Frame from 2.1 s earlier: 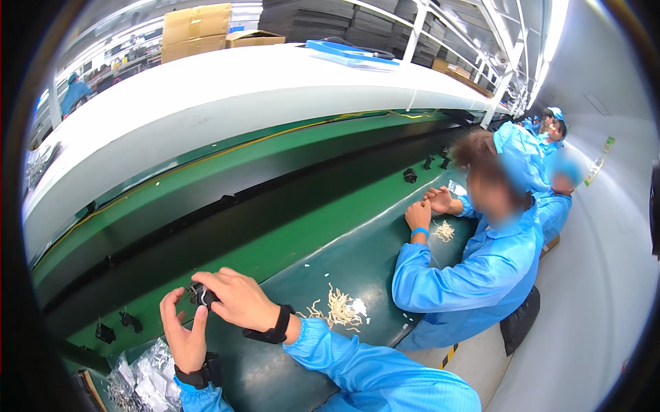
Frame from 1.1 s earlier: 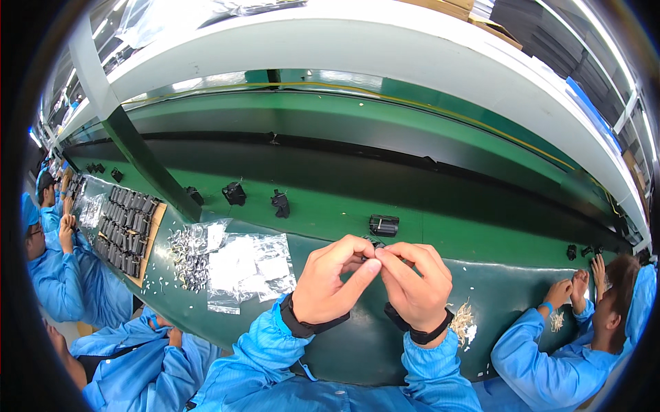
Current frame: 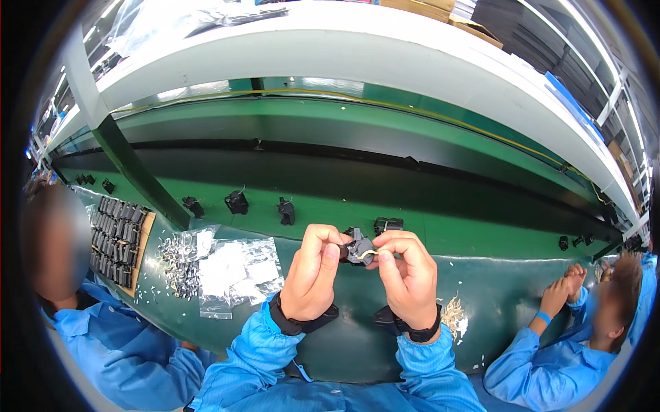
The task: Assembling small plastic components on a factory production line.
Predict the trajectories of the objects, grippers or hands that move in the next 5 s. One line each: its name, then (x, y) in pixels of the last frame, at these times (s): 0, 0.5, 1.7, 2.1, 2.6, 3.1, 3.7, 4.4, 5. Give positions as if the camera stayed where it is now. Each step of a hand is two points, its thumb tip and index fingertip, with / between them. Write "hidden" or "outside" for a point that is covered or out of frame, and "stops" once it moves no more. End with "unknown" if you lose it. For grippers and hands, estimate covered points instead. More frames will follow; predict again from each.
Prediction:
black plastic component: (358, 248) (351, 246) (372, 268) stops
left hand: (334, 245)/(339, 241) (347, 261)/(336, 221) (358, 275)/(370, 255) (357, 275)/(366, 256) (362, 274)/(362, 252) (368, 278)/(371, 249) (372, 282)/(375, 252) (369, 284)/(376, 253) (365, 280)/(371, 256)
right hand: (379, 256)/(380, 249) (428, 307)/(432, 305) (384, 276)/(389, 266) (382, 275)/(387, 264) (375, 278)/(383, 269) (383, 274)/(389, 264) (385, 268)/(390, 259) (390, 267)/(394, 254) (391, 265)/(393, 259)

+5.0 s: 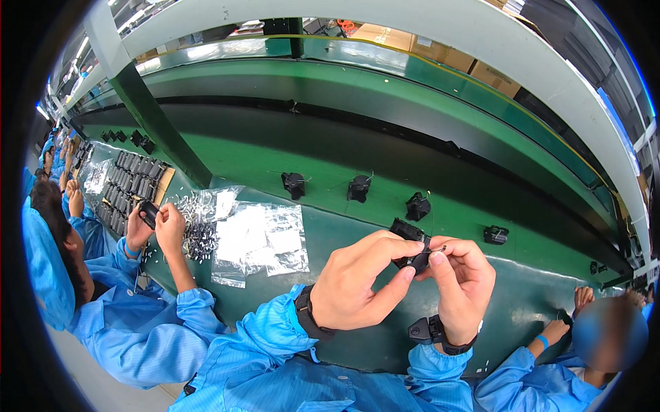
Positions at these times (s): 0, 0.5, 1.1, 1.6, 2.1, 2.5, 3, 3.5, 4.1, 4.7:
black plastic component: (415, 257) (414, 250) (408, 255) (408, 266) (403, 265) (391, 218) (399, 204) (379, 192) (335, 183) (319, 189)
left hand: (405, 270)/(418, 245) (405, 264)/(412, 232) (401, 267)/(418, 235) (397, 274)/(419, 238) (403, 271)/(418, 241) (390, 228)/(397, 202) (386, 201)/(394, 183) (378, 199)/(375, 201) (326, 186)/(333, 179) (329, 201)/(329, 196)
right hand: (433, 257)/(436, 250) (442, 249)/(463, 235) (389, 286)/(409, 280) (382, 299)/(403, 299) (381, 299)/(400, 297) (421, 249)/(425, 242) (390, 230)/(409, 207) (396, 228)/(410, 201) (389, 232)/(402, 212) (379, 229)/(390, 208)

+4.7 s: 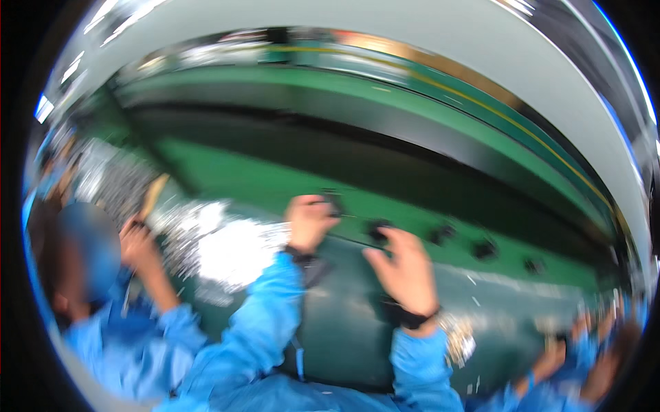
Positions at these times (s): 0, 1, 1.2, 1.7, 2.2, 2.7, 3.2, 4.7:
black plastic component: (329, 205) (354, 213) (353, 213) (363, 214) (364, 213) (385, 216) stops
left hand: (339, 218)/(339, 212) (372, 219)/(372, 204) (370, 220)/(371, 207) (379, 237)/(387, 219) (383, 243)/(391, 216) (379, 228)/(379, 212) (375, 227)/(377, 213) (366, 227)/(367, 218)
right hand: (387, 255)/(400, 233) (377, 263)/(377, 248) (379, 258)/(390, 237) (382, 252)/(394, 231) (384, 251)/(393, 229) (384, 253)/(396, 230) (381, 254)/(393, 232) (407, 242)/(422, 224)

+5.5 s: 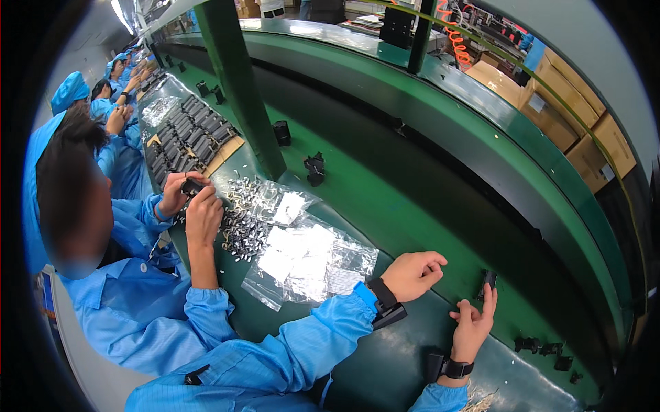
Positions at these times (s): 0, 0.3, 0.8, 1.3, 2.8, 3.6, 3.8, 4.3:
black plastic component with wire: (315, 168) (315, 168) (315, 168) (345, 181) (468, 260) (477, 261) (474, 258) (476, 275)
left hand: (439, 274)/(442, 263) (444, 272)/(447, 261) (436, 220)/(439, 210) (438, 214)/(434, 190) (447, 279)/(455, 265) (458, 286)/(461, 278) (453, 286)/(461, 277) (444, 260)/(447, 259)
right hand: (466, 303)/(487, 285) (482, 299)/(500, 282) (441, 197)/(413, 192) (345, 193)/(359, 159) (459, 289)/(470, 275) (459, 286)/(473, 274) (462, 288)/(469, 276) (490, 293)/(485, 287)

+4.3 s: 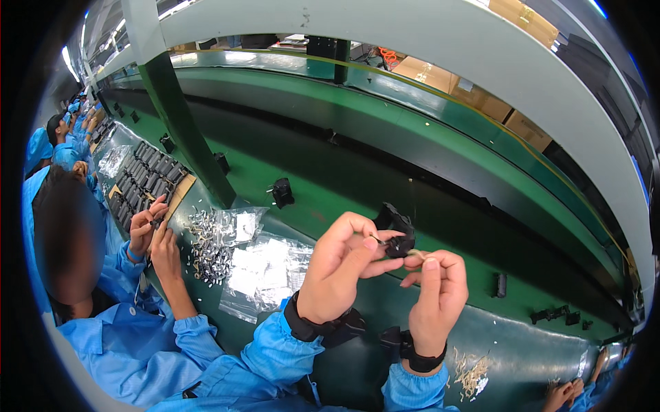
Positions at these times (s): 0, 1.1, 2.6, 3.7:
black plastic component with wire: (399, 243) (418, 310) (415, 288) (420, 281)
left hand: (374, 239)/(378, 238) (405, 305)/(422, 273) (403, 287)/(411, 271) (410, 285)/(412, 272)
right hand: (431, 260)/(426, 256) (457, 323)/(474, 302) (421, 307)/(432, 300) (419, 297)/(427, 293)

